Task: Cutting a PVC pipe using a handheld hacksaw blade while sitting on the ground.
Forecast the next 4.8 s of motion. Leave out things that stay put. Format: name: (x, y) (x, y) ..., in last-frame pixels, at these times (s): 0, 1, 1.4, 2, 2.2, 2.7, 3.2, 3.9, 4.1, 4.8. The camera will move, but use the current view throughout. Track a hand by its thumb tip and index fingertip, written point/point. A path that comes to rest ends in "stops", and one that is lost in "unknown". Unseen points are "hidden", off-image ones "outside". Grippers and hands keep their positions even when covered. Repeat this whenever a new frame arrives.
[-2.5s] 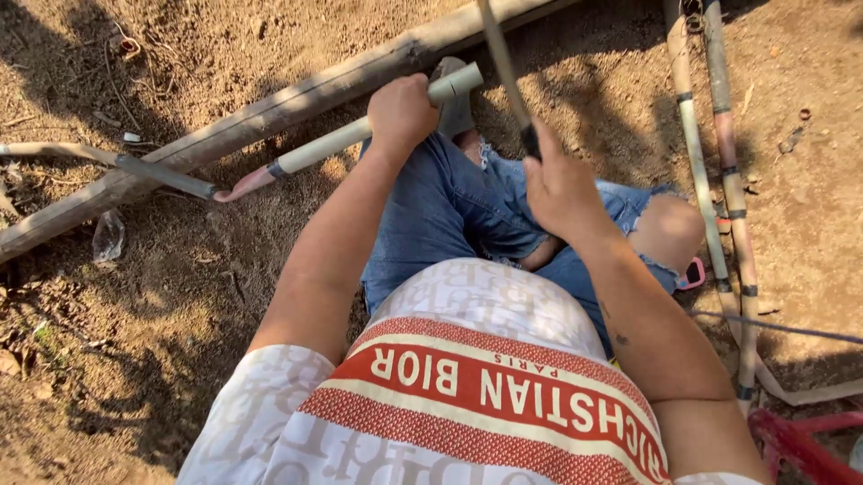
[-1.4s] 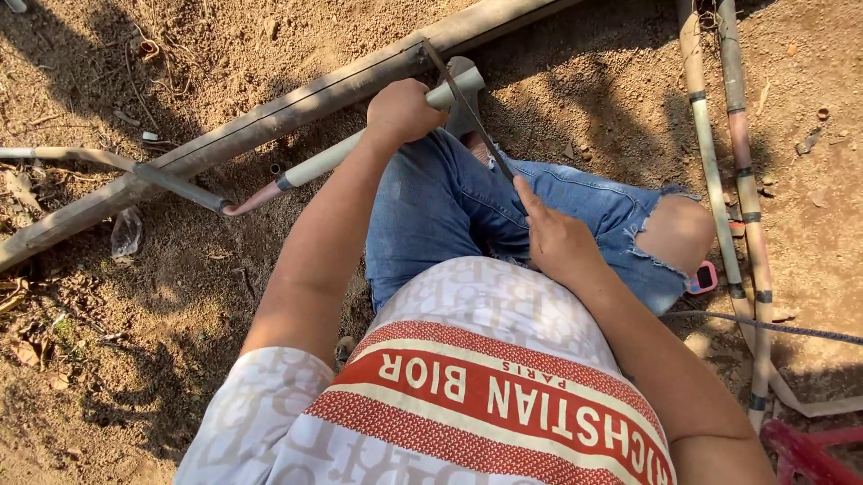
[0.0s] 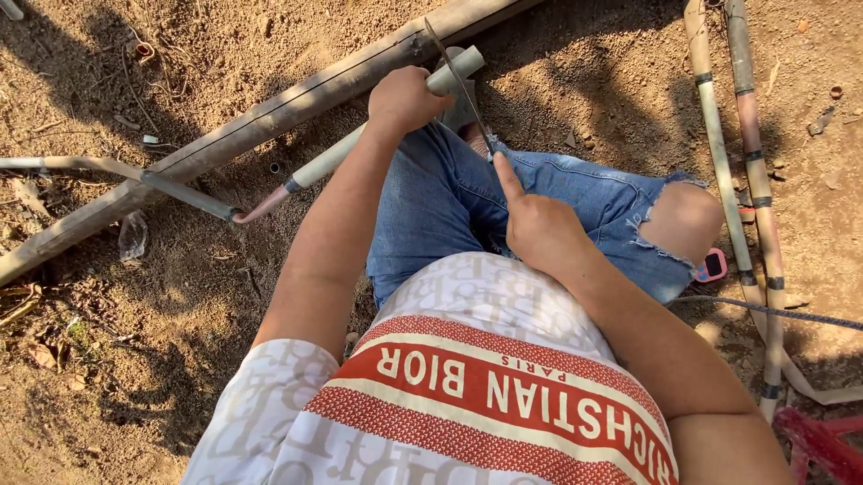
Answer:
hacksaw blade with black taped handle: (464, 92) (469, 97) (454, 65) (455, 65) (469, 89) (470, 94) (457, 62) (456, 68) (476, 107) (618, 63)
left hand: (451, 103)/(429, 98) (446, 109)/(428, 97) (445, 109)/(428, 99) (445, 110)/(431, 100) (446, 110)/(431, 100) (441, 106)/(426, 103) (445, 101)/(436, 85) (438, 99)/(427, 95) (428, 89)/(418, 93) (419, 96)/(415, 94)
right hand: (515, 213)/(507, 153) (518, 212)/(515, 155) (496, 171)/(491, 111) (496, 167)/(490, 109) (515, 200)/(515, 146) (522, 203)/(519, 148) (499, 158)/(494, 107) (492, 174)/(497, 114) (527, 210)/(524, 155) (557, 167)/(578, 134)

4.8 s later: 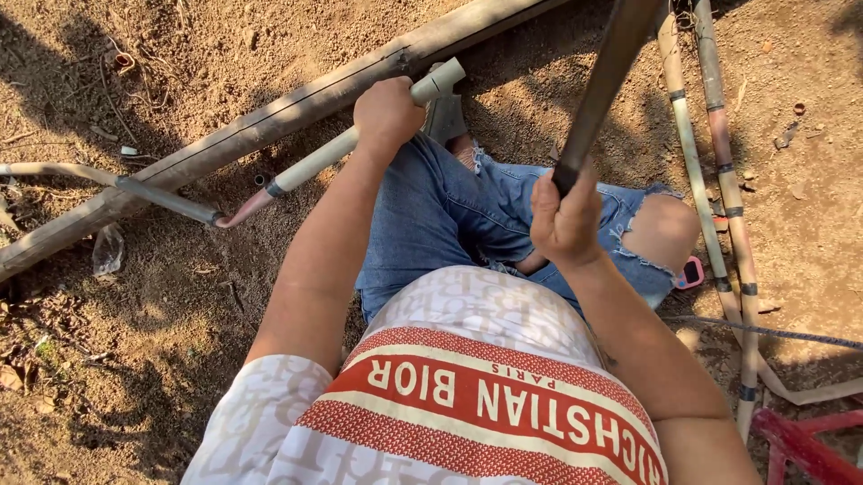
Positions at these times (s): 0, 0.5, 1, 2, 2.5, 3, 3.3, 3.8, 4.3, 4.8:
hacksaw blade with black taped handle: (604, 81) (490, 98) (471, 101) (472, 116) (467, 121) (587, 63) (681, 59) (507, 130) (523, 118) (405, 114)
pale PVC pipe joined to hose: (343, 144) (343, 139) (335, 140) (346, 140) (354, 153) (346, 159) (345, 162) (347, 159) stops
left hand: (410, 106)/(406, 104) (417, 94)/(401, 95) (428, 78)/(406, 82) (419, 130)/(415, 135) (438, 124)/(431, 109) (433, 130)/(426, 114) (435, 130)/(426, 115) (436, 129)/(426, 115) (436, 130)/(426, 116) (435, 123)/(419, 116)
right hand: (545, 180)/(566, 148) (519, 191)/(521, 165) (506, 199)/(519, 161) (522, 219)/(517, 189) (500, 235)/(500, 192) (544, 234)/(534, 229) (576, 233)/(614, 162) (508, 218)/(521, 174) (524, 216)/(534, 168) (447, 221)/(445, 161)

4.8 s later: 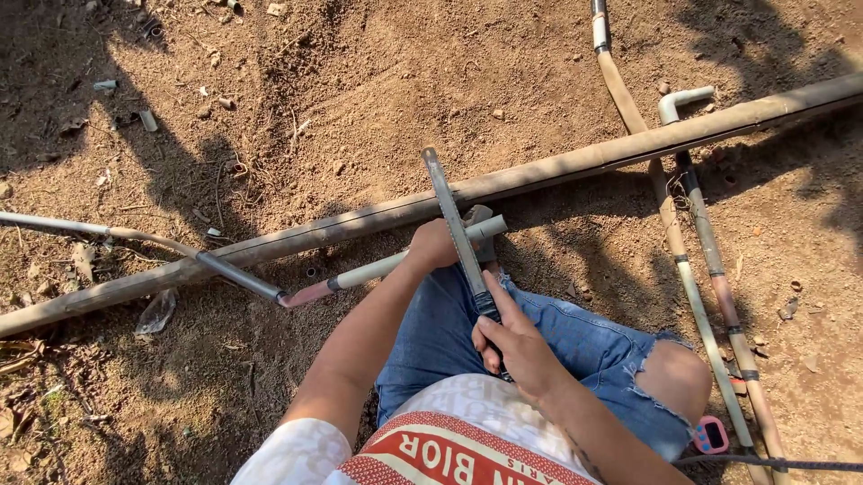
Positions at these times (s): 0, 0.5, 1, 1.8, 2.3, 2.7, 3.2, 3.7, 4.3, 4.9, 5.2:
hacksaw blade with black taped handle: (458, 236) (499, 233) (503, 224) (502, 239) (492, 223) (485, 197) (492, 235) (497, 247) (496, 244) (504, 240) (504, 227)
pale PVC pipe joined to hose: (396, 263) (395, 261) (397, 253) (400, 249) (398, 249) (398, 243) (400, 249) (398, 251) (397, 249) (403, 240) (419, 243)
left hand: (471, 248)/(459, 242) (472, 242)/(466, 224) (466, 234)/(462, 225) (469, 228)/(464, 222) (465, 230)/(461, 223) (466, 229)/(465, 222) (462, 232)/(459, 237) (458, 231)/(457, 240) (459, 231)/(458, 229) (468, 222)/(465, 223) (477, 218)/(474, 232)
right hand: (482, 323)/(483, 275) (534, 315)/(528, 272) (535, 303)/(530, 265) (541, 330)/(529, 285) (521, 303)/(510, 261) (505, 266)/(505, 225) (518, 311)/(522, 263) (520, 339)/(529, 287) (517, 337)/(526, 284) (526, 335)/(536, 284) (516, 313)/(527, 262)

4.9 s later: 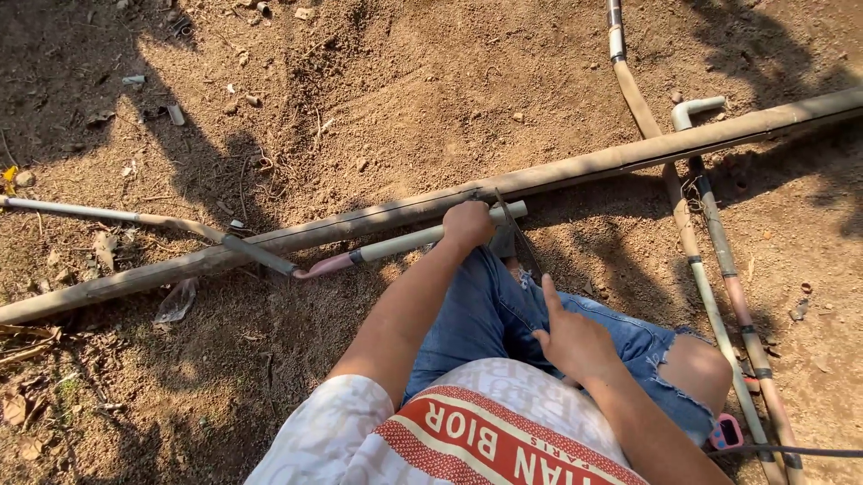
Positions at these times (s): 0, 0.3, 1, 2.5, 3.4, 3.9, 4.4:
hacksaw blade with black taped handle: (520, 237) (521, 224) (529, 224) (530, 210) (537, 222) (507, 226) (499, 228)
pale PVC pipe joined to hose: (421, 238) (436, 241) (443, 229) (447, 223) (442, 227) (411, 237) (408, 249)
left hand: (484, 222)/(480, 224) (494, 218)/(490, 231) (508, 220)/(502, 223) (510, 214)/(507, 211) (503, 212)/(499, 211) (476, 223)/(467, 229) (471, 233)/(467, 242)
right hand: (541, 329)/(551, 280) (532, 308)/(543, 258) (539, 318)/(557, 263) (547, 294)/(558, 245) (557, 308)/(570, 260) (533, 311)/(539, 272) (534, 299)/(523, 264)

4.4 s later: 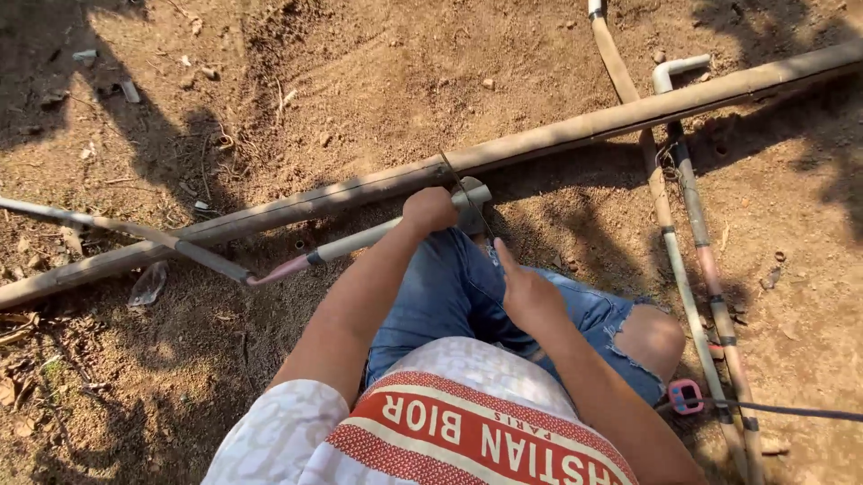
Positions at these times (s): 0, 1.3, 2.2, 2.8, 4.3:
hacksaw blade with black taped handle: (473, 205) (479, 187) (484, 198) (485, 201) (542, 199)
pale PVC pipe joined to hose: (380, 232) (391, 220) (387, 216) stops
left hand: (445, 210)/(441, 221) (455, 198)/(454, 195) (453, 198)/(453, 196) (451, 198)/(451, 195) (453, 193)/(448, 190)
right hand: (512, 276)/(500, 241) (502, 277)/(506, 223) (511, 301)/(519, 246) (509, 303)/(522, 249) (541, 266)/(561, 222)

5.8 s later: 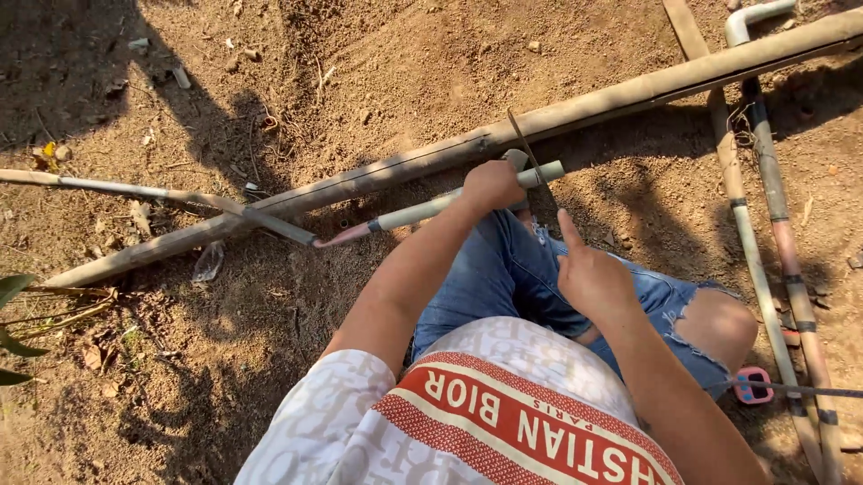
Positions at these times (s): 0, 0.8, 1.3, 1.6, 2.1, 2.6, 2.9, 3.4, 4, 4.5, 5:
hacksaw blade with black taped handle: (537, 167) (543, 195) (535, 182) (541, 190) (532, 162) (527, 174) (524, 171) (535, 183) (554, 206) (542, 198) (529, 176)
pale PVC pipe joined to hose: (442, 205) (440, 201) (437, 204) (437, 202) (437, 201) (428, 201) stops
left hand: (516, 187)/(508, 188) (508, 185)/(501, 190) (510, 190)/(501, 197) (509, 184)/(501, 189) (509, 188)/(503, 187) (500, 185)/(493, 183) (496, 179)/(491, 176) (502, 178)/(496, 165) stops
right hand: (569, 255)/(567, 211) (571, 290)/(573, 241) (558, 271)/(562, 226) (561, 287)/(565, 239) (553, 250)/(558, 204) (555, 261)/(558, 216) (545, 264)/(550, 217) (557, 282)/(564, 232) (592, 285)/(599, 249) (585, 275)/(586, 259) (576, 269)/(566, 225)

